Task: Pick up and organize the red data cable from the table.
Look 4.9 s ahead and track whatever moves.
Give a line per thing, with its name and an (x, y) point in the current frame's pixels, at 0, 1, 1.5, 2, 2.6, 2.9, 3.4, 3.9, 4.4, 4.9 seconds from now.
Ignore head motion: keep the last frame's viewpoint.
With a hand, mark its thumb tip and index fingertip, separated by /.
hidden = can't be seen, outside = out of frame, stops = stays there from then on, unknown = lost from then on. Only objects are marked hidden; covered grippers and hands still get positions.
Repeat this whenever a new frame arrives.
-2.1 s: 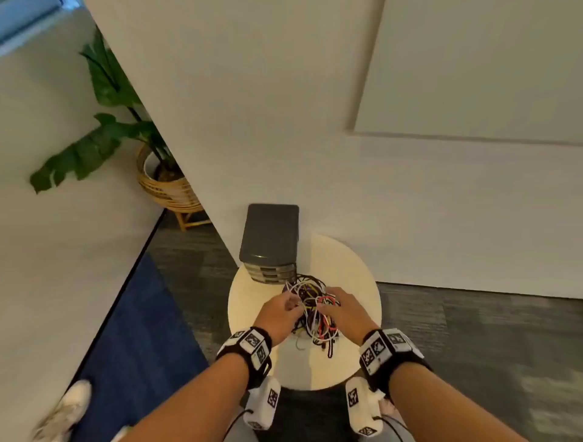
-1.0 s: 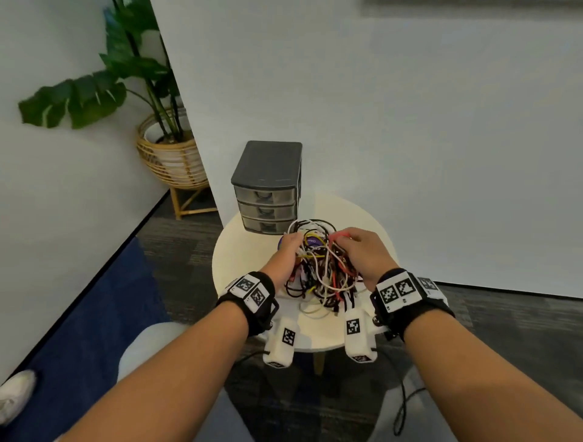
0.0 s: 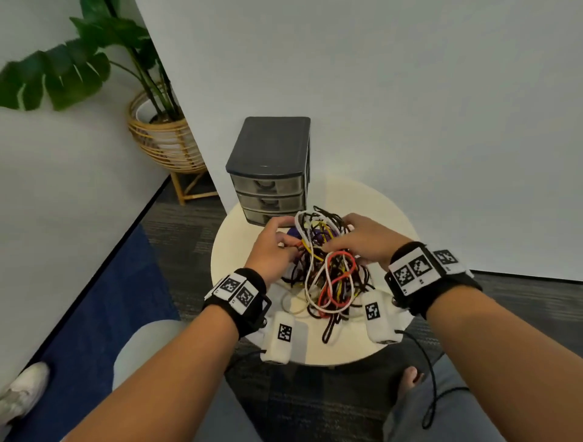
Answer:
tangled bundle of multicolored cables: (326, 266) (319, 253) (316, 247) (332, 265) (324, 263) (323, 265) (325, 260) (326, 266) (334, 269) (330, 263)
red data cable: (337, 278) (354, 284) (346, 283) (334, 295) (353, 217) (345, 212) (352, 225) (334, 303) (335, 303) (327, 294)
left hand: (296, 252)/(296, 222) (287, 240)/(297, 217) (255, 222)/(269, 209) (326, 239)/(317, 219) (300, 243)/(310, 228) (301, 244)/(311, 221) (295, 264)/(302, 281) (314, 249)/(328, 263) (305, 262)/(317, 274) (322, 264)/(324, 264)
right hand: (317, 249)/(329, 234) (341, 209)/(326, 192) (328, 201)/(329, 212) (310, 218)/(324, 226) (361, 191)/(359, 197) (339, 218)/(335, 223) (349, 230)/(347, 232) (349, 242)/(342, 257) (366, 263)/(356, 268) (360, 251)/(343, 255)

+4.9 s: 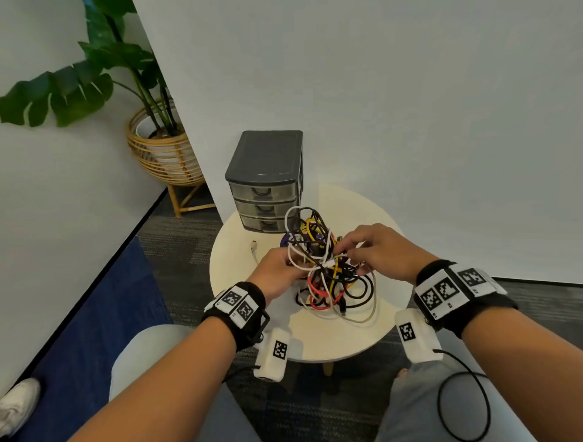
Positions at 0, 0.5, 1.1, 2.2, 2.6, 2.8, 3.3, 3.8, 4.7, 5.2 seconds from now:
red data cable: (322, 292) (321, 288) (321, 289) (320, 283) (315, 270) (321, 208) (315, 197) (304, 186) (279, 224) (308, 265)
left hand: (317, 265)/(318, 264) (314, 266)/(316, 263) (310, 265)/(315, 265) (268, 232)/(277, 229) (320, 235)/(321, 209) (308, 242)/(314, 244) (308, 227)/(309, 234) (295, 194)/(303, 197) (290, 217)/(293, 240) (302, 256)/(298, 251)
right hand: (351, 250)/(335, 255) (346, 245)/(338, 245) (343, 252)/(339, 253) (331, 248)/(342, 251) (319, 224)/(324, 231) (333, 198)/(329, 210) (335, 190)/(319, 200) (309, 167)/(313, 186) (344, 240)/(331, 237) (328, 242)/(341, 251)

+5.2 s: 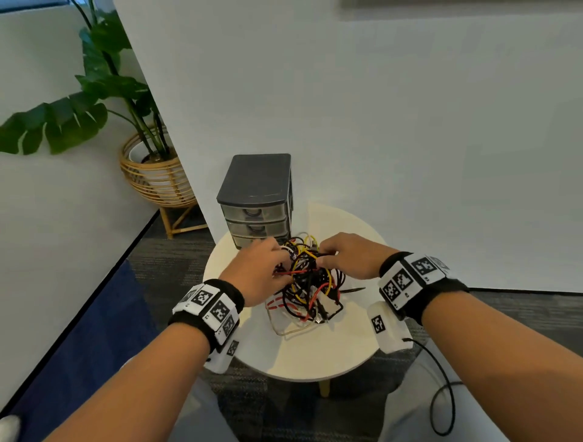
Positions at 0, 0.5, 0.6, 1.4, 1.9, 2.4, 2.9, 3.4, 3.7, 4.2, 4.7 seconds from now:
tangled bundle of multicolored cables: (310, 281) (304, 287) (300, 288) (300, 287) (300, 289) (307, 271) (313, 275) (316, 285) stops
red data cable: (299, 283) (312, 296) (302, 297) (298, 297) (303, 299) (295, 267) (312, 221) (312, 245) (351, 197) (347, 244) (348, 282)
left hand: (293, 274)/(288, 269) (291, 261)/(288, 267) (288, 260)/(287, 268) (289, 255)/(302, 255) (284, 261)/(305, 255) (278, 244)/(295, 245) (300, 240)/(301, 235) (310, 246)/(309, 248) (311, 250)/(309, 253) (310, 251)/(305, 258) (302, 253)/(308, 257)
right hand: (317, 259)/(330, 267) (303, 252)/(318, 262) (295, 254)/(310, 263) (328, 264)/(317, 272) (314, 272)/(306, 272) (310, 230)/(315, 235) (319, 216)/(318, 228) (310, 233)/(308, 226) (366, 181)/(357, 194) (339, 212)/(343, 220) (348, 304)/(358, 293)

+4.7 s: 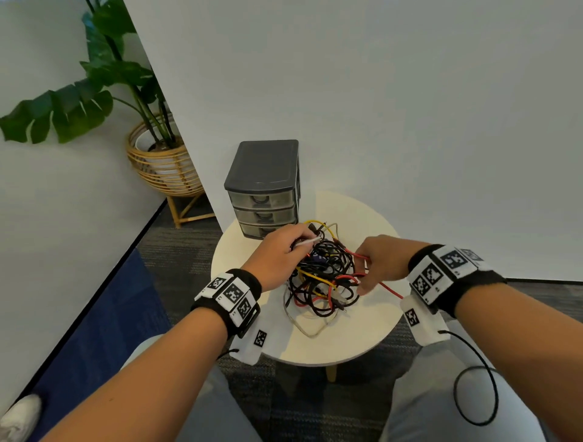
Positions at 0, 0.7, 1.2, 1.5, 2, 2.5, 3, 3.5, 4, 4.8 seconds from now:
tangled bundle of multicolored cables: (322, 273) (323, 268) (321, 268) (322, 267) (313, 255) (318, 262) (326, 246) (321, 256) (332, 251) (330, 255)
red data cable: (357, 269) (354, 259) (347, 261) (352, 258) (356, 258) (322, 271) (313, 198) (312, 233) (341, 196) (333, 199)
left hand: (311, 240)/(317, 244) (294, 250)/(294, 265) (312, 257)/(309, 258) (314, 290)/(306, 263) (305, 271)/(308, 260) (295, 285)/(295, 243) (297, 238)/(303, 247) (302, 207)/(305, 225) (314, 226)/(320, 248) (315, 230)/(314, 252)
right hand: (357, 291)/(367, 280) (362, 255)/(357, 259) (355, 255)/(348, 262) (355, 254)/(351, 244) (315, 290)/(317, 303) (302, 274)/(314, 281) (333, 197)/(338, 218) (314, 217)/(299, 177) (364, 170)/(350, 186) (343, 188)/(349, 200)

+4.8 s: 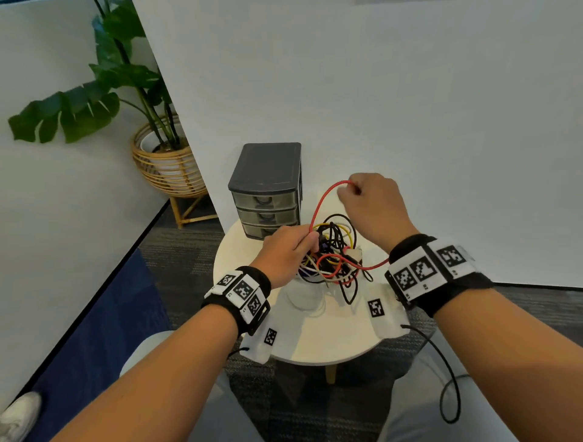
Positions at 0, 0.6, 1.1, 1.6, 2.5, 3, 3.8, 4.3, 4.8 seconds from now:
tangled bundle of multicolored cables: (332, 255) (331, 261) (329, 269) (329, 271) (325, 262) (323, 257) (330, 254) (331, 258) (331, 259)
red data cable: (335, 200) (327, 214) (411, 195) (383, 231) (339, 220) (323, 213) (342, 196) (344, 194) (337, 198)
left hand: (317, 230)/(316, 252) (316, 261)/(317, 263) (323, 248)/(315, 255) (320, 293)/(317, 290) (306, 251)/(316, 239) (317, 248)/(319, 242) (314, 229)/(315, 243) (314, 227)/(317, 241) (316, 225)/(325, 239)
right hand: (345, 189)/(350, 202) (336, 178)/(340, 199) (448, 148)/(431, 152) (387, 194)/(371, 189) (324, 279)/(331, 282) (330, 235)/(330, 241) (361, 187)/(355, 184) (360, 180)/(353, 173) (350, 198)/(344, 179)

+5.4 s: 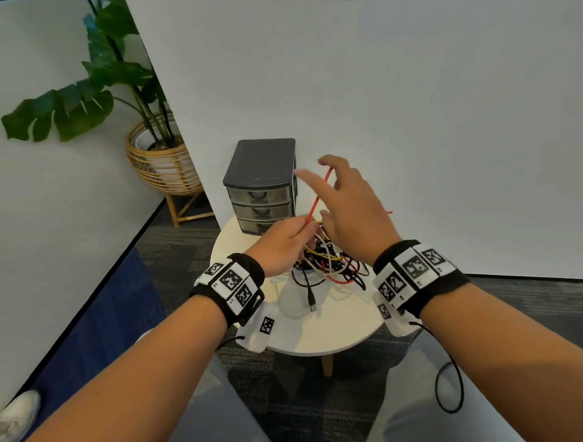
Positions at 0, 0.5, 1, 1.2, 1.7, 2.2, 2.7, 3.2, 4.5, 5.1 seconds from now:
tangled bundle of multicolored cables: (328, 260) (328, 256) (328, 251) (329, 251) (324, 264) (325, 273) (328, 274) (317, 275) (328, 271) (321, 267)
red data cable: (321, 193) (323, 192) (334, 197) (332, 194) (317, 214) (347, 198) (383, 267) (331, 237) (325, 222) (338, 205)
left hand: (315, 218)/(320, 234) (309, 218)/(312, 236) (314, 223)/(315, 235) (315, 219)/(325, 219) (318, 223)/(315, 231) (332, 242)/(329, 230) (330, 270)/(332, 260) (349, 233)/(347, 235) (331, 235)/(339, 228) (326, 242)/(318, 228)
right hand: (324, 213)/(304, 173) (323, 202)/(323, 186) (345, 175)/(340, 196) (341, 177)/(341, 200) (319, 205)/(325, 225) (385, 104)/(365, 132) (366, 215)/(362, 211) (348, 192)/(336, 174) (335, 237)/(339, 241) (356, 199)/(351, 202)

